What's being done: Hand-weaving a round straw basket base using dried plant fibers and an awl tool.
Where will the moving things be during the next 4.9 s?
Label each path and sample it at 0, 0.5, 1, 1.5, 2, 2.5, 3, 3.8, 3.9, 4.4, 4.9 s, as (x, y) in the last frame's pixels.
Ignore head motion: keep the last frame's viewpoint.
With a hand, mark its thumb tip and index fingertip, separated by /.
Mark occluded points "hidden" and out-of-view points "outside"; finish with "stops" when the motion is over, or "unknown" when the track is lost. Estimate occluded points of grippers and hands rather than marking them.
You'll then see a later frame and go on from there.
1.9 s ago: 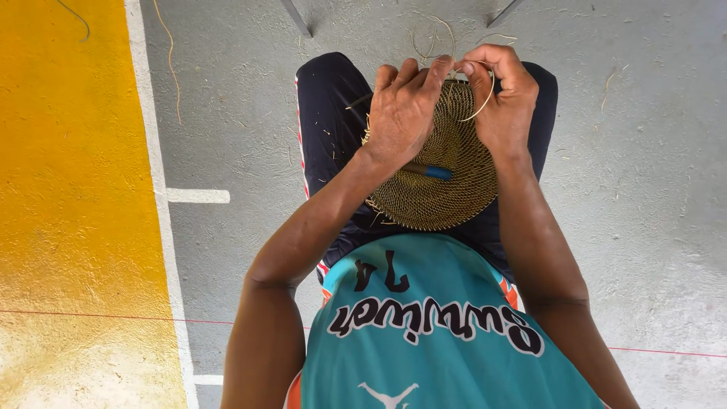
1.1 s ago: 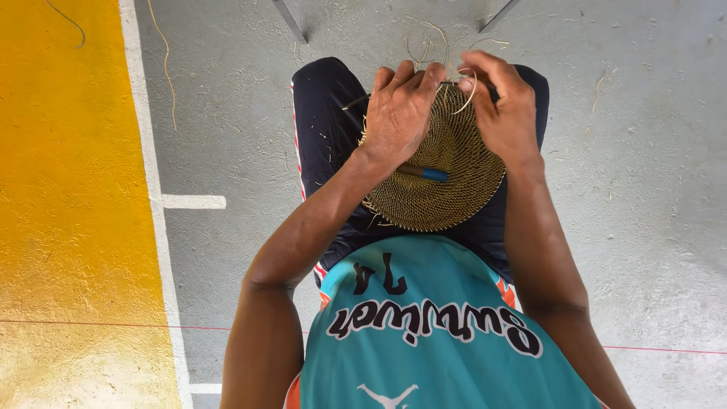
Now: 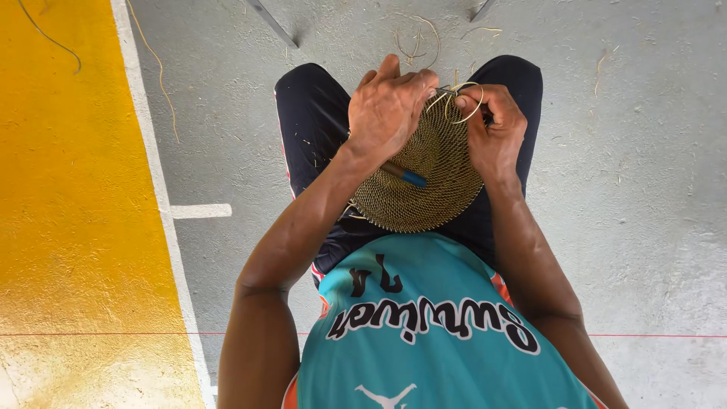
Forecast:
pale dried fiber weaving strand: (479, 100) (493, 75) (485, 50) (454, 54) (466, 124) (478, 92) (471, 95) (458, 78) (450, 84) (494, 78) (474, 95)
left hand: (433, 90)/(426, 90) (428, 98)/(442, 83) (434, 98)/(458, 89) (426, 93)/(449, 79) (423, 88)/(448, 75) (423, 89)/(442, 67) (423, 89)/(439, 68) (425, 84)/(440, 74) (424, 85)/(437, 77) (424, 86)/(435, 75) (419, 84)/(434, 65)
right hand: (458, 101)/(464, 97) (465, 89)/(465, 91) (464, 77)/(467, 79) (446, 96)/(451, 93) (515, 135)/(522, 137) (463, 72)/(467, 67) (451, 81)/(454, 78) (430, 94)/(436, 87) (432, 100)/(436, 98) (492, 96)/(503, 83) (453, 70)/(457, 65)

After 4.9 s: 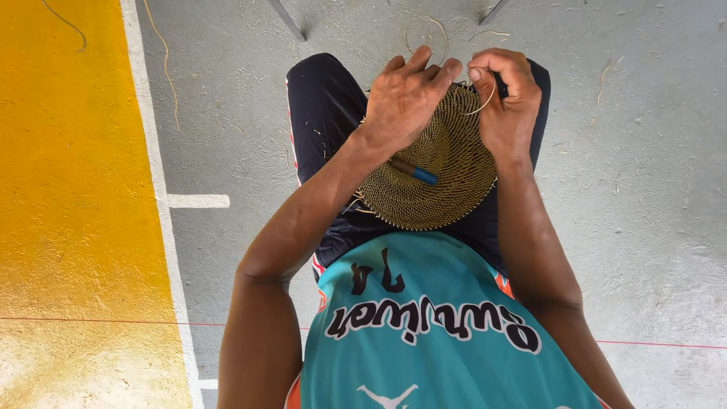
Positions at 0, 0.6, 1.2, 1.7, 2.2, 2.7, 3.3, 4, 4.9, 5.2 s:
pale dried fiber weaving strand: (491, 94) (480, 96) (466, 86) (465, 53) (446, 42) (438, 107) (439, 152) (439, 150) (491, 112) (507, 110)
left hand: (433, 81)/(450, 61) (436, 81)/(449, 63) (441, 83)/(450, 71) (438, 87)/(459, 73) (431, 73)/(448, 64) (445, 82)/(460, 71) (435, 131)/(414, 120) (450, 103)/(445, 94) (472, 117)/(445, 102) (474, 120)/(446, 107)
right hand: (471, 67)/(475, 62) (460, 78)/(462, 74) (449, 104)/(460, 96) (458, 66)/(460, 64) (453, 96)/(449, 96) (500, 117)/(517, 94) (472, 110)/(486, 112) (454, 125)/(469, 109) (487, 91)/(487, 80) (489, 96)/(495, 91)

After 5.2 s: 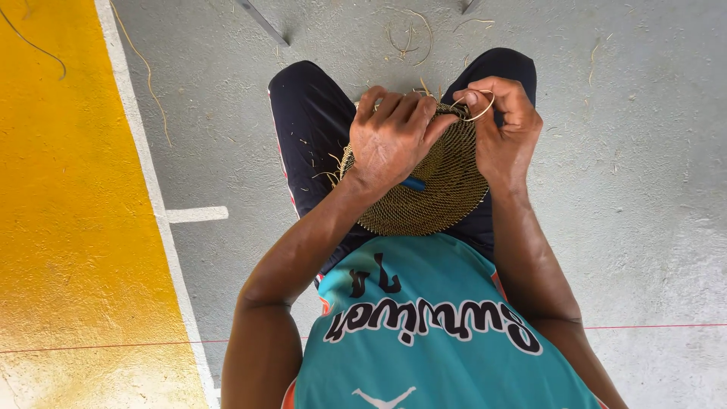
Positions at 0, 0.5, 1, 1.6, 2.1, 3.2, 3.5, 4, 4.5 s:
pale dried fiber weaving strand: (488, 106) (472, 119) (466, 91) (455, 97) (457, 112) (465, 102) (450, 82) (430, 115) (458, 109)
left hand: (455, 118)/(426, 107) (430, 111)/(420, 102) (423, 95)/(422, 88) (416, 98)/(417, 87) (442, 113)/(421, 102) (450, 117)/(424, 103) (446, 101)/(420, 100) (432, 100)/(412, 90) (442, 115)/(419, 102)
right hand: (468, 93)/(474, 88) (455, 103)/(455, 96) (443, 111)/(445, 95) (434, 113)/(436, 116) (487, 102)/(492, 102) (455, 95)/(453, 90) (445, 95)/(440, 88) (428, 151)/(431, 155) (481, 77)/(489, 77)

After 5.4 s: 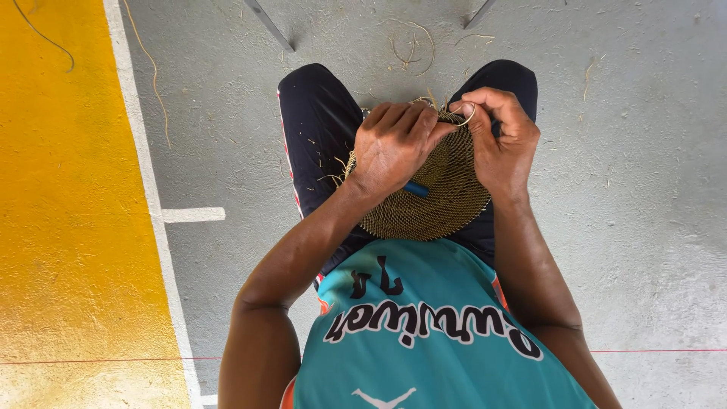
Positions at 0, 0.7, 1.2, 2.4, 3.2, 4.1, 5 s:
round woven straw basket base: (423, 175) (419, 169) (422, 172) (421, 175) (422, 173) (423, 168) (435, 162)
pale dried fiber weaving strand: (471, 114) (450, 94) (438, 126) (462, 114) (451, 106) (434, 127) (455, 124)
left hand: (454, 132)/(430, 116) (449, 108)/(424, 106) (438, 114)/(424, 103) (447, 130)/(430, 105) (445, 119)/(430, 106) (446, 95)/(424, 89) (446, 96)/(460, 70)
right hand: (465, 104)/(468, 98) (468, 100)/(461, 86) (441, 157)/(439, 159) (457, 106)/(463, 98) (446, 104)/(442, 103) (428, 158)/(436, 155) (490, 112)/(510, 96)

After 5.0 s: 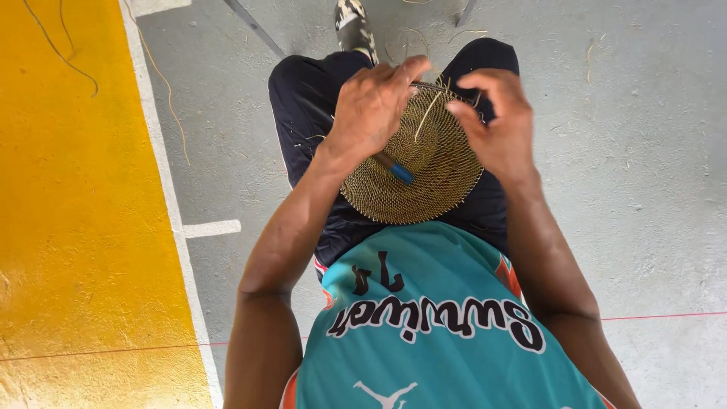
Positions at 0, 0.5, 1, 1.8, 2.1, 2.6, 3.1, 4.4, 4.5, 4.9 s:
round woven straw basket base: (412, 153) (405, 154) (399, 154) (397, 162) stops
blue-handled awl: (394, 167) (397, 167) (389, 169) (388, 179) (389, 180) (389, 181) (387, 181) (388, 174) stops
pale dried fiber weaving strand: (427, 115) (423, 115) (451, 88) (416, 81) (420, 87) (418, 96) (406, 88) (407, 114) (403, 114) (408, 90)
left hand: (415, 89)/(423, 63) (411, 93)/(392, 81) (406, 82)/(399, 74) (384, 95)/(380, 86) (385, 103)/(382, 95) (385, 104)/(383, 96) (383, 95)/(378, 97) (383, 108)/(373, 101) (373, 111)/(374, 92) (389, 101)/(392, 88)
right hand: (457, 99)/(473, 81) (441, 94)/(452, 92) (419, 87)/(427, 86) (412, 80)/(411, 69) (417, 78)/(422, 69) (412, 93)/(414, 84) (407, 108)/(401, 91) (422, 97)/(428, 92) (419, 105)/(423, 91) (409, 101)/(414, 99)

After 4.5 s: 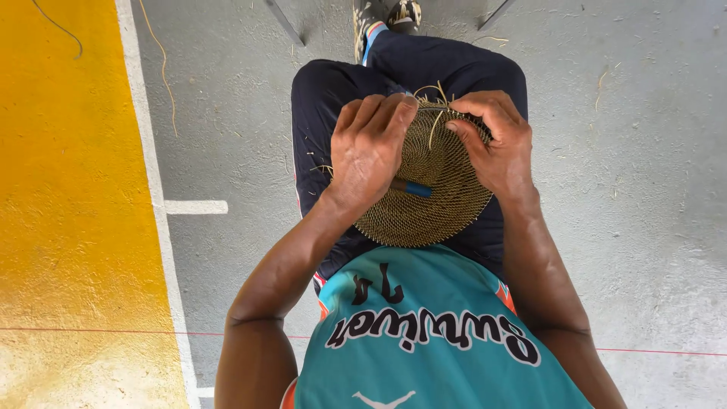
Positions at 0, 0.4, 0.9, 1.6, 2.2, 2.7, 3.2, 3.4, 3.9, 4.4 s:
round woven straw basket base: (421, 175) (418, 172) (419, 171) (416, 173) (413, 171) (418, 173) (413, 138) (400, 145) (419, 171) (431, 183)
blue-handled awl: (410, 187) (410, 186) (408, 187) (407, 188) (405, 189) (408, 189) (414, 164) (402, 170) (409, 187) (418, 195)
pale dried fiber weaving strand: (434, 127) (442, 102) (447, 97) (449, 98) (437, 97) hidden hidden hidden hidden hidden
left hand: (403, 120)/(409, 101) (419, 110)/(426, 97) (412, 111)/(420, 98) (410, 114)/(420, 98) (407, 109)/(416, 92) (418, 97)/(408, 98) (396, 54)/(390, 47) (402, 56)/(402, 51) (438, 92)/(433, 85) (451, 107)/(442, 100)
right hand: (450, 118)/(458, 106) (440, 113)/(448, 113) (450, 88)/(464, 71) (443, 108)/(448, 90) (444, 105)/(440, 83) (431, 125)/(434, 119) (513, 140)/(490, 123) (529, 157)/(503, 131) (478, 148)/(494, 135) (476, 141)/(497, 119)

